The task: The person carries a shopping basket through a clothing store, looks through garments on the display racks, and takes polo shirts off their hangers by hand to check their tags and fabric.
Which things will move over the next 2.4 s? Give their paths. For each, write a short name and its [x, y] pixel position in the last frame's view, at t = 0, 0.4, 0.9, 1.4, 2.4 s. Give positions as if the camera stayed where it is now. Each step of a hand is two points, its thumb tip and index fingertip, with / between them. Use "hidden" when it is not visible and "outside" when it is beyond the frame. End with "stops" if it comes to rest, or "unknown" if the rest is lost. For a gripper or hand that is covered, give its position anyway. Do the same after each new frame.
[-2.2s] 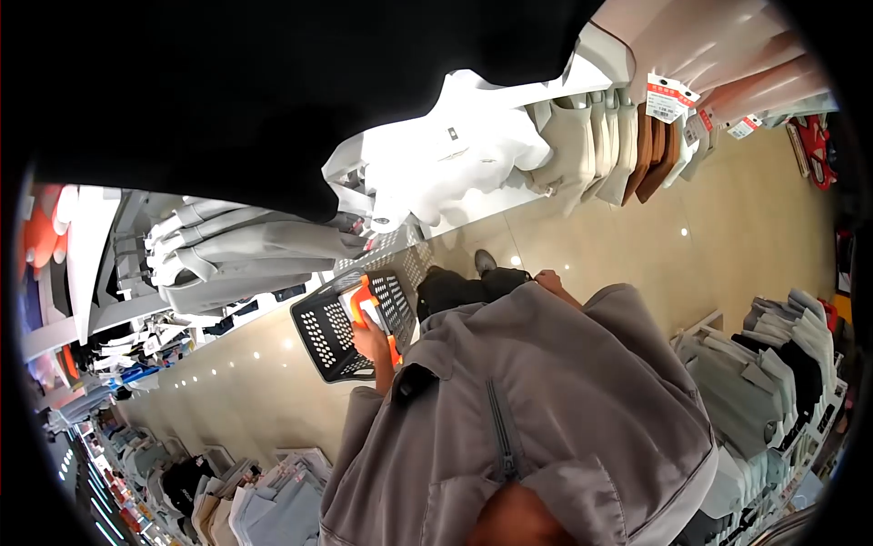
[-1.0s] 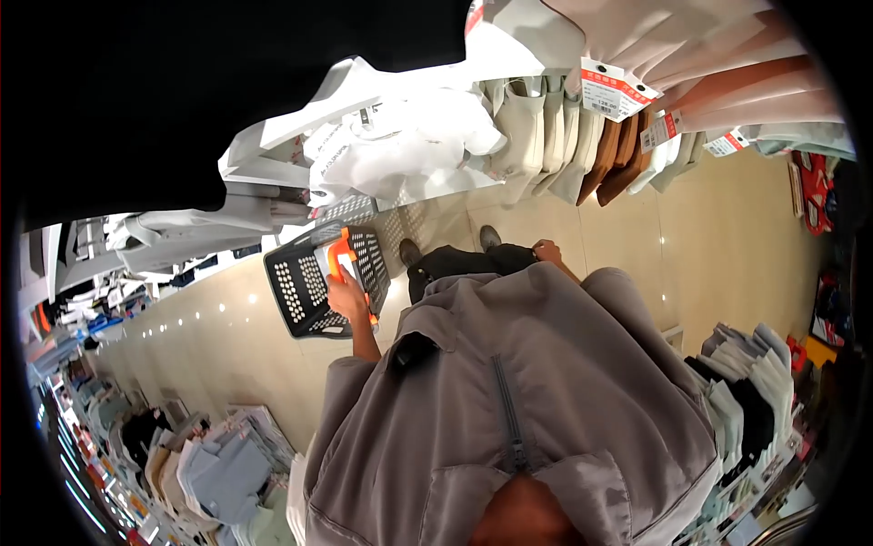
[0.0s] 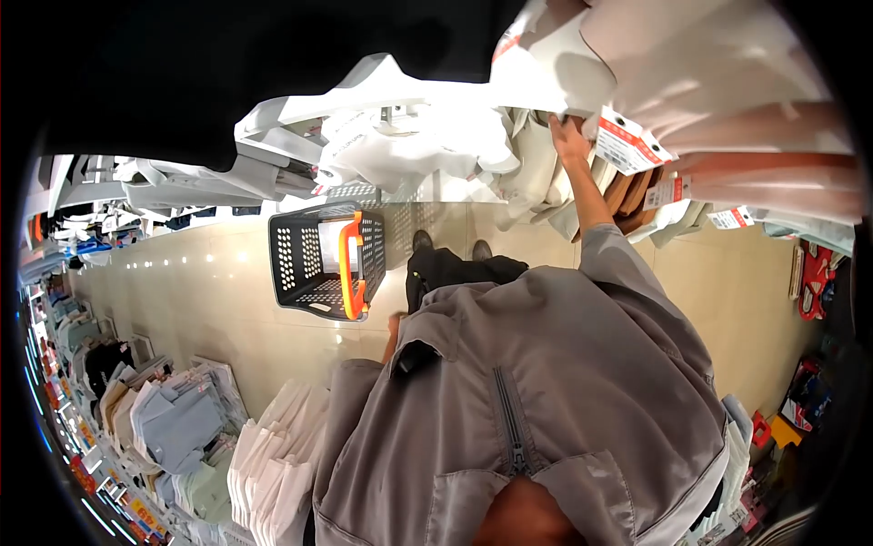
cream polo shirt on a hanger: [529, 161] [528, 166] [519, 197] [532, 255] [476, 255]
left hand: [405, 313]/[404, 311] [391, 304]/[392, 302] [384, 299]/[387, 299] [468, 254]/[467, 247] [508, 261]/[519, 247]
right hand: [546, 118]/[571, 107] [550, 108]/[573, 106] [554, 180]/[570, 187] [566, 274]/[573, 271] [534, 275]/[544, 256]

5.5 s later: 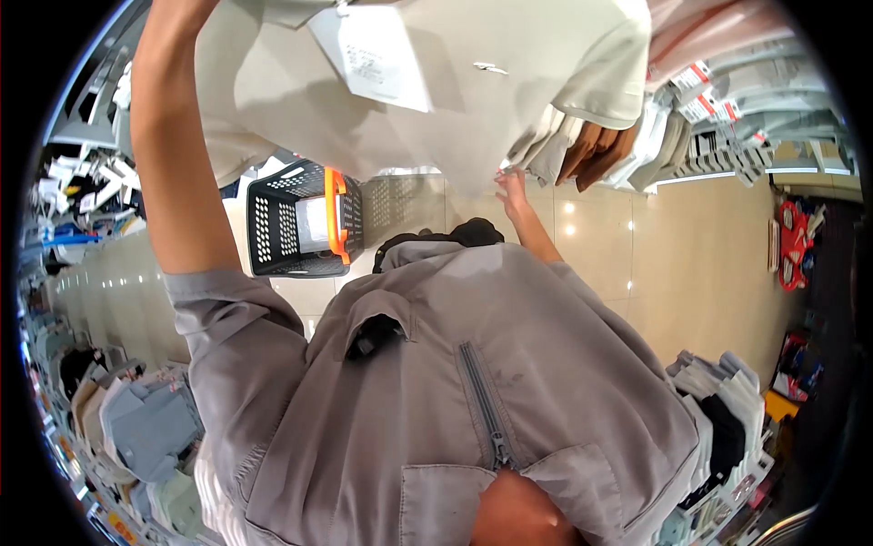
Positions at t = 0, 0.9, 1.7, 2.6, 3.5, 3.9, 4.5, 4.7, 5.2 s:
cream polo shirt on a hanger: [416, 89] [465, 151] [456, 141] [451, 130] [451, 156] [459, 152] [484, 152] [489, 152] [497, 133]
right hand: [499, 174]/[506, 169] [561, 161]/[575, 136] [512, 145]/[511, 141] [509, 147]/[517, 163] [560, 171]/[561, 172] [566, 178]/[570, 181] [585, 164]/[586, 163] [583, 173]/[584, 173] [581, 198]/[581, 180]

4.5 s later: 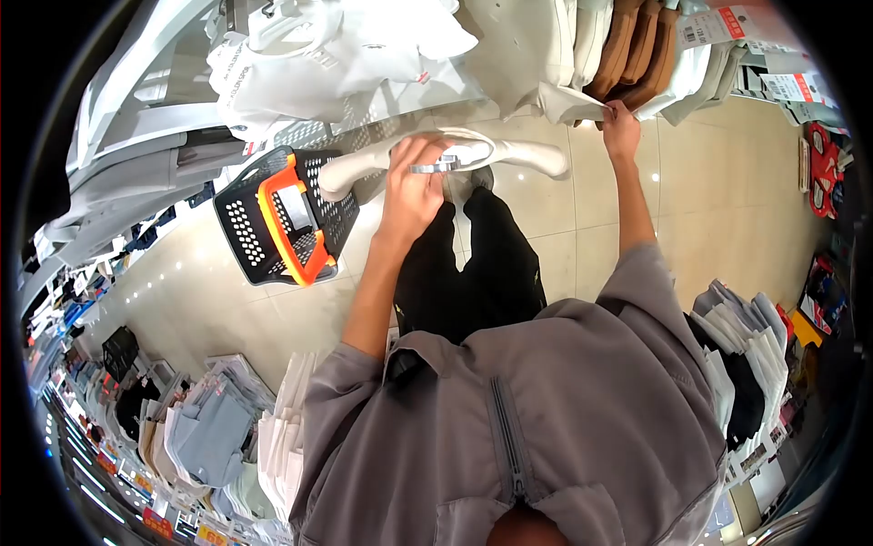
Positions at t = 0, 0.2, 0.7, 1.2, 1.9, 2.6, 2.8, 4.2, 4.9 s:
cream polo shirt on a hanger: [447, 152] [453, 161] [444, 184] [404, 146] [394, 196] [369, 198] [359, 171] [428, 188] [517, 195]
left hand: [446, 164]/[448, 147] [447, 171]/[451, 151] [376, 113]/[354, 67] unknown
right hand: [607, 108]/[609, 106] [604, 116]/[606, 115] [605, 164]/[603, 137] [626, 132]/[633, 97] [706, 132]/[705, 109] [629, 120]/[636, 84] [561, 136]/[568, 102] [641, 181]/[665, 154] [568, 186]/[583, 163]

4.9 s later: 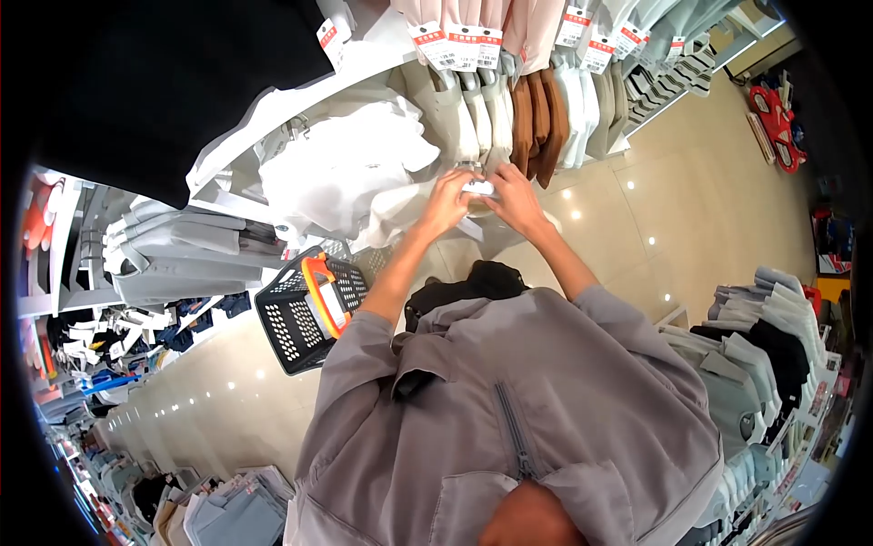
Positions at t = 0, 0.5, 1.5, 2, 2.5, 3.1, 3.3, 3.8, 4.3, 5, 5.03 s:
black shopping basket with orange handle: [311, 308] [311, 308] [311, 308] [311, 308] [311, 308] [311, 308] [311, 308] [310, 313] [319, 309] [359, 298] [359, 297]
cream polo shirt on a hanger: [457, 212] [474, 166] [477, 164] [451, 150] [421, 127] [431, 134] [435, 129] [430, 150] [440, 159] stops
left hand: [478, 194]/[480, 178] [503, 172]/[506, 145] [484, 118]/[472, 116] [433, 101]/[431, 95] [413, 101]/[405, 93] [411, 127]/[415, 119] [396, 140]/[399, 131] [303, 270]/[294, 286] [329, 264]/[331, 292] [400, 259]/[397, 283] [400, 258]/[398, 282]
right hand: [487, 198]/[488, 181] [504, 179]/[511, 169] [485, 118]/[491, 122] [433, 99]/[440, 93] [407, 87]/[419, 77] [411, 88]/[422, 75] [414, 89]/[427, 77] [406, 99]/[425, 76] [506, 206]/[508, 207] [565, 272]/[562, 275] [565, 271]/[562, 274]

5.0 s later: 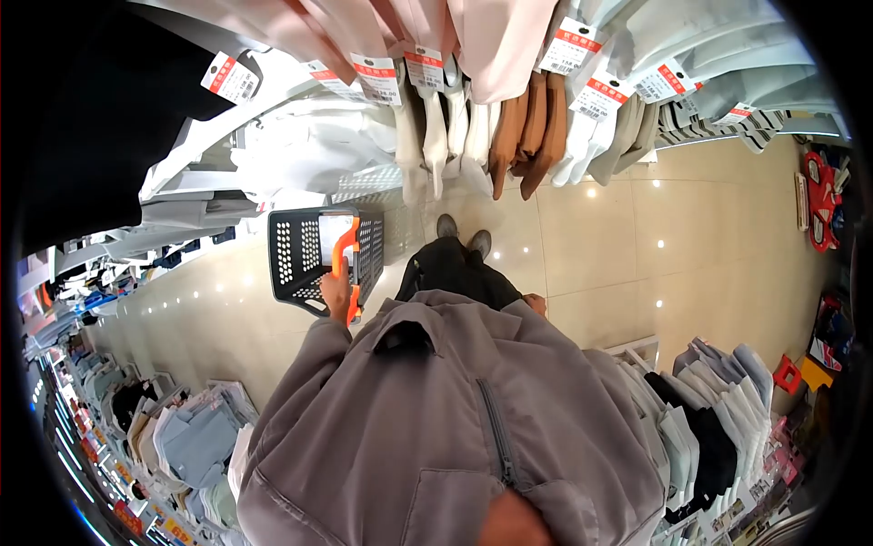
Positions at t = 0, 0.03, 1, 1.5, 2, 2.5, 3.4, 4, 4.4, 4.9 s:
black shopping basket with orange handle: [325, 259] [324, 259] [346, 257] [392, 261] [412, 256] [420, 257] [444, 260] [440, 259] [431, 261] [424, 249]
left hand: [345, 259]/[342, 278] [345, 259]/[343, 278] [393, 252]/[387, 276] [469, 250]/[460, 273] [508, 255]/[491, 276] [517, 257]/[503, 273] [539, 243]/[526, 264] [534, 246]/[523, 264] [523, 250]/[515, 265] [494, 167]/[487, 164]
right hand: [523, 295]/[521, 296] [524, 294]/[521, 295] [565, 207]/[564, 207] [605, 227]/[602, 229] [612, 241]/[608, 242] unknown

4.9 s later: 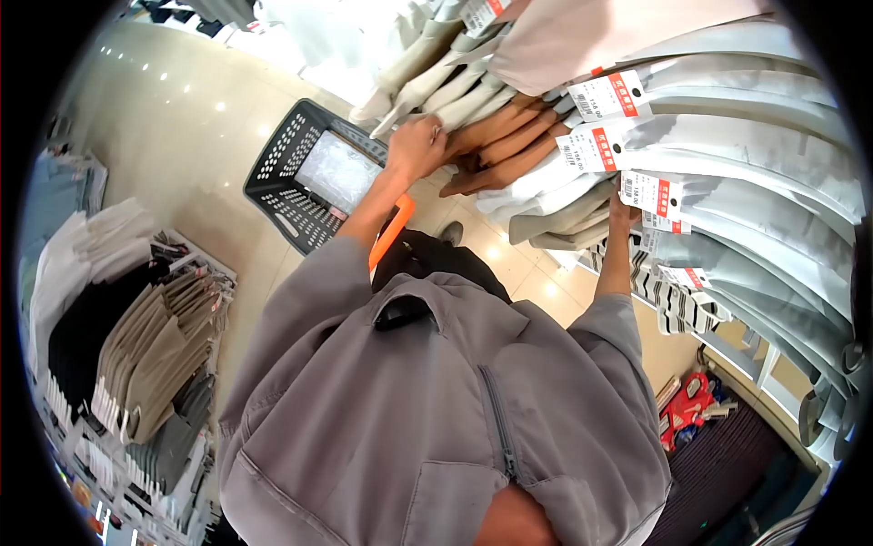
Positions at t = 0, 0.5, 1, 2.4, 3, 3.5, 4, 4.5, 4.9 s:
left hand: [442, 132]/[439, 126] [551, 109]/[553, 99] [550, 126]/[549, 117] [556, 193]/[557, 189] [634, 217]/[640, 209] [613, 203]/[619, 199] [622, 186]/[636, 190] [627, 194]/[623, 192] [618, 193]/[620, 191]
right hand: [620, 183]/[633, 182] [624, 175]/[639, 174] [628, 183]/[643, 181] [614, 189]/[631, 186] [625, 248]/[629, 240] [610, 246]/[615, 244] [610, 246]/[613, 241] [636, 223]/[635, 221] [626, 196]/[636, 192]

